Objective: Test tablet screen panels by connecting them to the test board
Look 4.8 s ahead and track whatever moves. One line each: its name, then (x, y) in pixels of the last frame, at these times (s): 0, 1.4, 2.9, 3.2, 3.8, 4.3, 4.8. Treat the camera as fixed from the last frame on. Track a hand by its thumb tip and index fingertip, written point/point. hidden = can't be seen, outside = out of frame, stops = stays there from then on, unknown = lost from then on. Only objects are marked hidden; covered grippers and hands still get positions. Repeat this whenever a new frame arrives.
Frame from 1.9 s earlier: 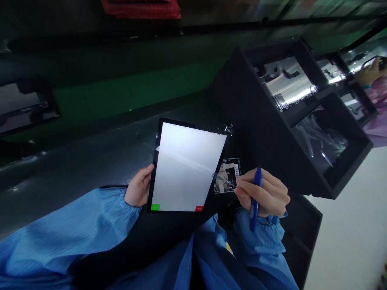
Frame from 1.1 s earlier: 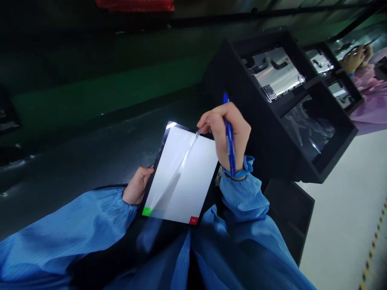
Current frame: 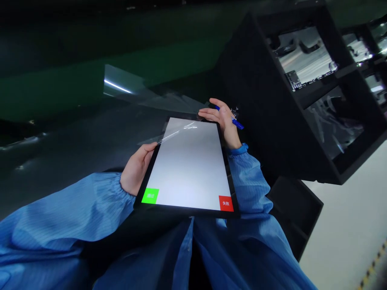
tablet screen panel: (189, 165) (194, 152) hidden hidden hidden outside (132, 42)
blue pen: (230, 118) (260, 119) (238, 161) (238, 162) (220, 163) (235, 127) (248, 167)
right hand: (223, 104)/(208, 100) (266, 108)/(246, 107) (234, 151)/(230, 151) (231, 154)/(228, 153) (216, 157)/(218, 155) (231, 121)/(231, 114) (246, 157)/(245, 153)

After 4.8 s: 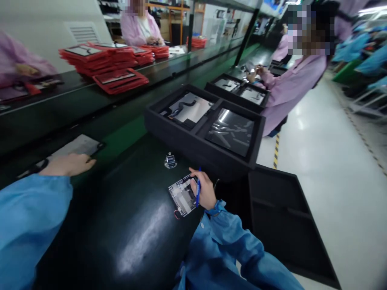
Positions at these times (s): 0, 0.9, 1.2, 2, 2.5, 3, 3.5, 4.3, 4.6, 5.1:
tablet screen panel: (68, 153) (10, 199) (10, 199) (10, 199) (10, 199) (10, 199) (10, 199) hidden hidden hidden
tablet screen panel: (231, 131) (248, 113) (185, 102) (144, 204) (148, 200) (149, 199) (142, 204) stops
blue pen: (199, 187) (199, 190) (214, 189) (182, 196) (168, 233) (167, 214) (152, 189) (186, 189) stops
left hand: (119, 150)/(112, 148) (238, 113)/(248, 109) (156, 122)/(150, 109) (130, 217)/(117, 202) (116, 217)/(120, 203) (120, 217)/(124, 200) (137, 201)/(142, 192) (169, 201)/(169, 201) (169, 201)/(170, 201) (169, 201)/(171, 199)
right hand: (193, 180)/(191, 177) (194, 178)/(192, 175) (206, 173)/(201, 162) (170, 187)/(168, 183) (144, 228)/(155, 234) (143, 211)/(153, 214) (130, 197)/(147, 185) (176, 184)/(176, 183) stops

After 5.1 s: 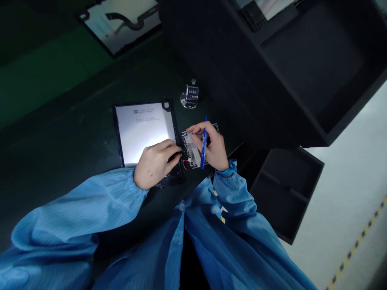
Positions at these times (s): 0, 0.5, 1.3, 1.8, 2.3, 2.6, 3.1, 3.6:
tablet screen panel: (146, 141) (148, 142) (141, 156) (156, 147) (142, 148) (144, 147) (137, 144) (137, 142)
blue pen: (204, 144) (196, 144) (205, 163) (204, 151) (219, 147) (219, 145) (183, 156) (176, 159)
left hand: (180, 152)/(183, 150) (180, 151)/(184, 148) (77, 125)/(117, 122) (122, 133)/(144, 134) (106, 135)/(130, 136) (106, 135)/(132, 137) (104, 133)/(127, 134) (103, 136)/(124, 135)
right hand: (193, 136)/(193, 133) (186, 145)/(185, 132) (175, 177)/(173, 116) (180, 138)/(180, 110) (211, 134)/(208, 140) (210, 133)/(209, 138) (169, 149)/(182, 109) (158, 153)/(181, 113)

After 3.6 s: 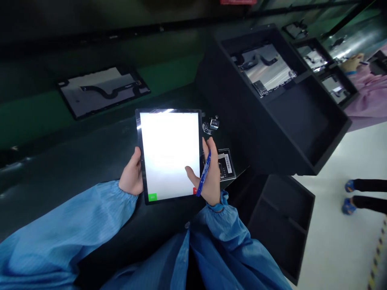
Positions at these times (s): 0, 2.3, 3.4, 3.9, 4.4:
tablet screen panel: (171, 155) (176, 170) (184, 170) (175, 167) (177, 161)
blue pen: (204, 173) (217, 124) (209, 123) (212, 123) (232, 121)
left hand: (140, 147)/(156, 149) (150, 152)/(166, 152) (146, 154)/(168, 152) unknown
right hand: (188, 167)/(212, 139) (206, 109)/(200, 105) (196, 111)/(189, 115) (199, 110)/(193, 112) (229, 105)/(214, 111)

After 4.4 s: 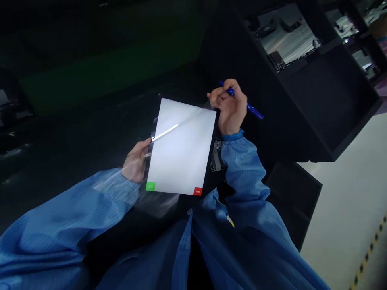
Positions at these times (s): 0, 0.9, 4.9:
tablet screen panel: (286, 35) (286, 35) (323, 22)
blue pen: (243, 101) (225, 153) (232, 168)
right hand: (240, 81)/(222, 90) (206, 143)/(203, 137) (230, 156)/(236, 150)

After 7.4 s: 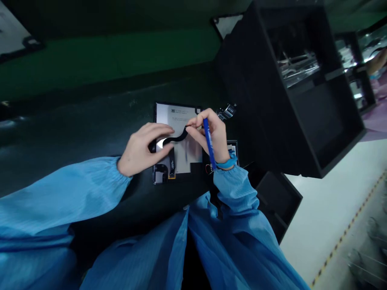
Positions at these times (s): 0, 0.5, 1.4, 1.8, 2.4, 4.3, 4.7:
tablet screen panel: (177, 143) (182, 141) (179, 138) (178, 138) (185, 143) (165, 143) (173, 142)
blue pen: (209, 144) (244, 160) (232, 165) (231, 165) (238, 170) (236, 162) (245, 169)
left hand: (172, 140)/(177, 131) (209, 158)/(208, 154) (203, 157)/(201, 157) (204, 156)/(202, 157) (182, 153)/(179, 129) (140, 138)/(133, 128) (146, 126)/(162, 129)
right hand: (186, 126)/(197, 126) (222, 148)/(230, 147) (220, 147)/(223, 147) (217, 151)/(220, 148) (219, 151)/(215, 138) (231, 148)/(228, 156) (234, 146)/(238, 133)

